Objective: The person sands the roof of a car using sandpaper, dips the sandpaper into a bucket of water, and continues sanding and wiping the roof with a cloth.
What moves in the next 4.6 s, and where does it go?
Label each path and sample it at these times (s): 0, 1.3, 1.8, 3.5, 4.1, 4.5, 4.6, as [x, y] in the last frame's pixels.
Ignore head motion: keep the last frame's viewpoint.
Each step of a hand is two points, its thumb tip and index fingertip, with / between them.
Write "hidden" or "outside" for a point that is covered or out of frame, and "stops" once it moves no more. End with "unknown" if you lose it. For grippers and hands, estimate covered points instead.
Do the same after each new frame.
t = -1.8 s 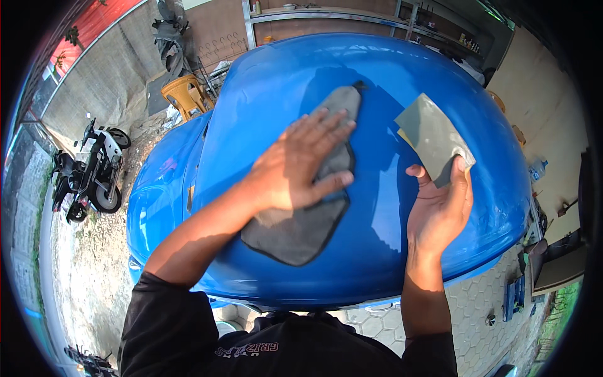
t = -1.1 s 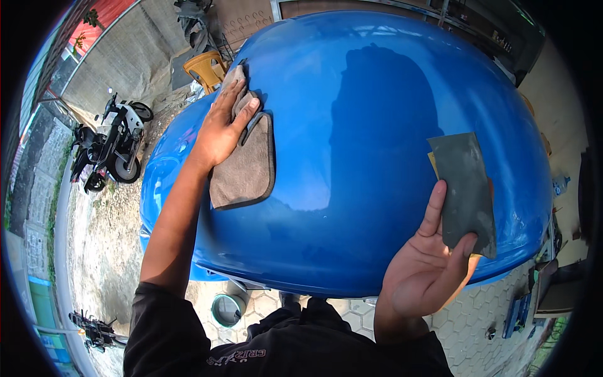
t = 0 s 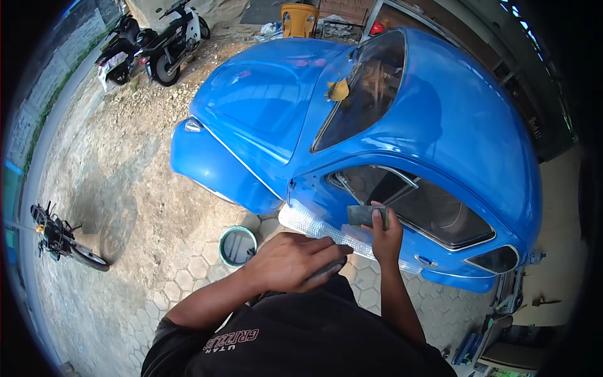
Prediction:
grey microfiber cloth: [325, 269] [202, 286] [198, 297] [207, 294] [207, 293] [197, 247] [190, 236]
grey and yellow folded sandpaper: [367, 217] [254, 266] [244, 259] [252, 261] [246, 258] [210, 247] [199, 243]
left hand: [329, 268]/[341, 249] [193, 285]/[190, 285] [200, 302]/[196, 289] [211, 297]/[206, 286] [209, 289]/[204, 285] [193, 249]/[192, 252] [186, 238]/[182, 246]
right hand: [378, 210]/[373, 205] [244, 265]/[251, 262] [243, 258]/[247, 258] [247, 260]/[254, 260] [246, 255]/[245, 251] [211, 241]/[207, 236] [202, 238]/[199, 233]

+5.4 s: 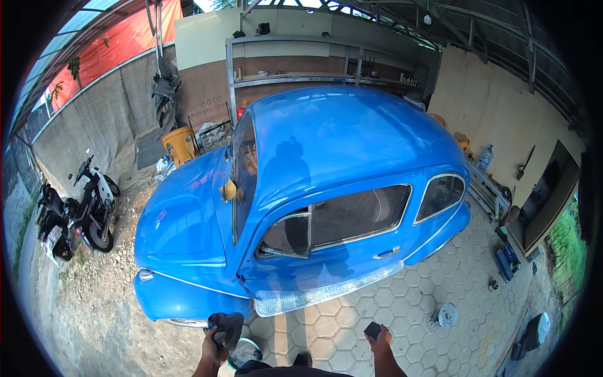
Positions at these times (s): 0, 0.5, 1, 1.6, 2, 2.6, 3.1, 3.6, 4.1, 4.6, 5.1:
grey microfiber cloth: [226, 330] [240, 202] [284, 179] [278, 174] [282, 169] [291, 168] [281, 173] [282, 178] stops
grey and yellow folded sandpaper: [374, 331] [421, 245] [349, 164] [345, 164] [347, 154] [354, 157] [317, 147] [316, 149] [310, 149] [299, 148] [292, 137]
left hand: [214, 326]/[224, 322] [244, 217]/[241, 213] [288, 195]/[286, 173] [282, 179]/[271, 163] [291, 171]/[275, 152] [303, 182]/[296, 157] [297, 184]/[281, 161] [296, 192]/[284, 171] [297, 191]/[287, 173] stops
right hand: [380, 324]/[376, 325] [433, 243]/[427, 240] [356, 173]/[350, 153] [356, 169]/[344, 151] [348, 169]/[341, 148] [350, 172]/[345, 154] [319, 160]/[311, 140] [322, 159]/[308, 143] [315, 161]/[303, 145] [306, 158]/[294, 144] [300, 148]/[290, 136]

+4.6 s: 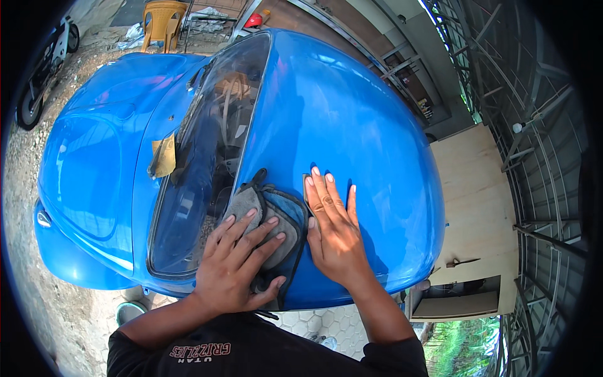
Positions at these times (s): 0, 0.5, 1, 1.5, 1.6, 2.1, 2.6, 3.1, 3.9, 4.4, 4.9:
grey and yellow folded sandpaper: [318, 190] [316, 153] [317, 139] [395, 199] [391, 192] [350, 154] [384, 186] [379, 184] [350, 177] [341, 160] [323, 138]
left hand: [279, 278]/[282, 239] [279, 274]/[283, 234] [277, 276]/[283, 238] [269, 271]/[275, 235] [268, 269]/[272, 235] [259, 262]/[259, 229] [258, 262]/[254, 228] [259, 262]/[258, 229] [259, 259]/[256, 227] [261, 261]/[261, 228] [265, 266]/[267, 232]
right hand: [317, 215]/[314, 176] [317, 182]/[314, 146] [319, 160]/[315, 132] [411, 201]/[399, 187] [397, 193]/[393, 181] [357, 165]/[354, 136] [390, 185]/[389, 176] [382, 184]/[395, 174] [368, 179]/[395, 156] [325, 179]/[343, 150] [311, 161]/[322, 127]

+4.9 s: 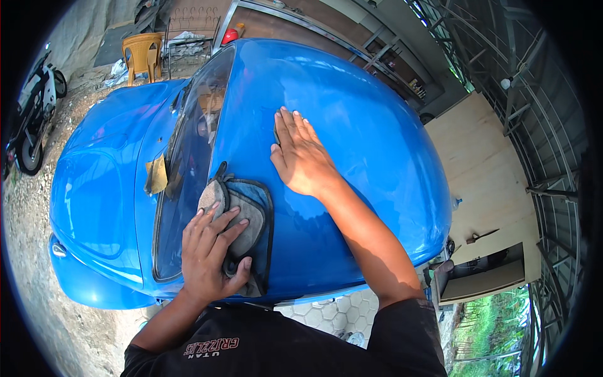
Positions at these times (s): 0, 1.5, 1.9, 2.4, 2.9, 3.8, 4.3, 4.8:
grey microfiber cloth: [237, 228] [242, 227] [241, 225] [245, 226] [241, 225] [235, 228] [230, 227] [234, 213]
grey and yellow folded sandpaper: [286, 129] [294, 153] [295, 155] [286, 112] [288, 138] [283, 108] [329, 221] [330, 188]
left hand: [245, 258]/[240, 224] [255, 262]/[246, 214] [255, 261]/[245, 215] [254, 260]/[247, 215] [252, 260]/[243, 216] [239, 258]/[236, 201] [242, 246]/[238, 195] [239, 230]/[240, 186]
right hand: [277, 152]/[283, 118] [291, 179]/[288, 139] [294, 185]/[289, 147] [283, 134]/[283, 108] [289, 165]/[286, 127] [269, 126]/[277, 101] [327, 250]/[325, 212] [323, 222]/[330, 182]

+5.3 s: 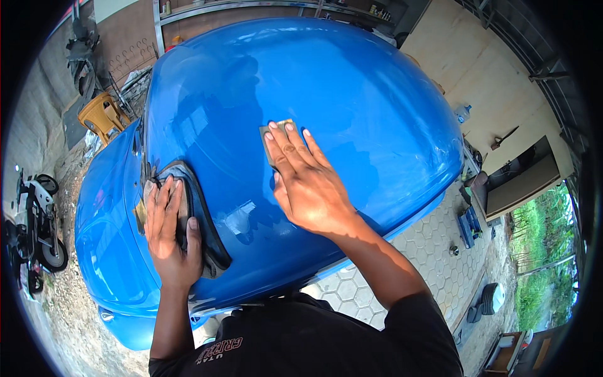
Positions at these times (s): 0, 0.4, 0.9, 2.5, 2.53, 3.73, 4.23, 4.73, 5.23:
grey microfiber cloth: [187, 217] [183, 204] [223, 183] [197, 247] stops
grey and yellow folded sandpaper: [280, 141] [302, 152] [299, 147] [333, 152] [332, 148] [314, 114] [314, 105] [316, 74] [308, 65]
left hand: [187, 224]/[178, 185] [199, 201]/[179, 161] [260, 203]/[247, 145] [220, 253]/[190, 214] [221, 254]/[191, 215] [213, 255]/[186, 218] stops
right hand: [281, 183]/[274, 136] [301, 192]/[294, 147] [301, 180]/[295, 138] [333, 184]/[321, 149] [331, 181]/[318, 146] [301, 131]/[303, 109] [302, 128]/[302, 104] [305, 83]/[304, 70] [296, 72]/[297, 61]

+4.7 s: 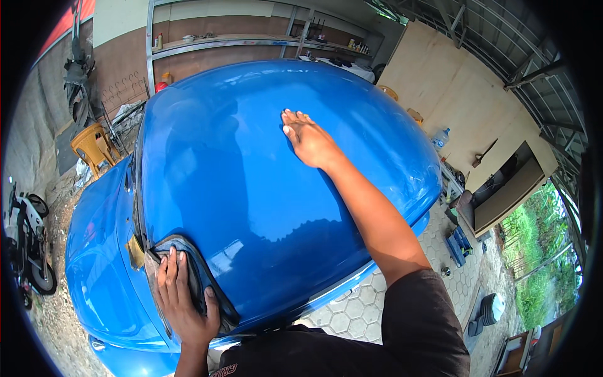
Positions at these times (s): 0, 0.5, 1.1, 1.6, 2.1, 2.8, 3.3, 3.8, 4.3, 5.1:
grey microfiber cloth: [191, 281] [190, 281] [188, 285] [191, 284] [189, 283] [189, 283] [190, 283] [308, 250] [393, 211] [389, 218]
grey and yellow folded sandpaper: [295, 119] [287, 110] [278, 126] [288, 110] [287, 117] [281, 114] [237, 180] [242, 184] [217, 150] [212, 180]
left hand: [205, 290]/[179, 256] [208, 290]/[182, 256] [208, 293]/[181, 261] [211, 295]/[185, 262] [210, 295]/[184, 262] [209, 294]/[183, 262] [201, 291]/[190, 270] [299, 287]/[299, 214] [231, 155]/[214, 128] [190, 186]/[169, 147]
right hand: [285, 128]/[284, 115] [277, 118]/[278, 107] [271, 135]/[269, 121] [284, 119]/[281, 107] [280, 125]/[279, 113] [275, 124]/[272, 112] [238, 203]/[229, 171] [316, 244]/[319, 203] [418, 204]/[416, 187] [414, 208]/[405, 192]

